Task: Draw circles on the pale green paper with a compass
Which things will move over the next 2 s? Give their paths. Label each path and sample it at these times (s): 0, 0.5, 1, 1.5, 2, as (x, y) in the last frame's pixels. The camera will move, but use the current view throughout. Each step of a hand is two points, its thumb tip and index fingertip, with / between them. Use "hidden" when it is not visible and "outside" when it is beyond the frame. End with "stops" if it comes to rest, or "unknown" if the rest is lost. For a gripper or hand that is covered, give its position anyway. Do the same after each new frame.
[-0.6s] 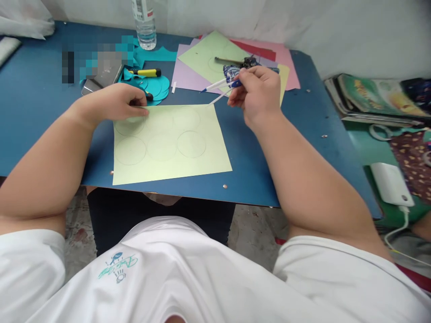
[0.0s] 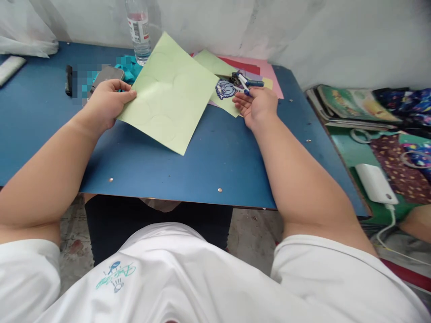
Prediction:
pale green paper with drawn circles: (168, 93) (177, 103) (189, 89) (193, 93) (193, 93)
blue and white drawing compass: (242, 84) (228, 94) (229, 91) (233, 92) (233, 96)
left hand: (139, 95)/(134, 95) (153, 109)/(152, 101) (172, 113)/(170, 97) (168, 106)/(168, 98) (112, 107)/(95, 90)
right hand: (232, 80)/(253, 89) (230, 94)/(237, 92) (231, 98)/(234, 92) (237, 102)/(237, 96) (235, 104)/(235, 102)

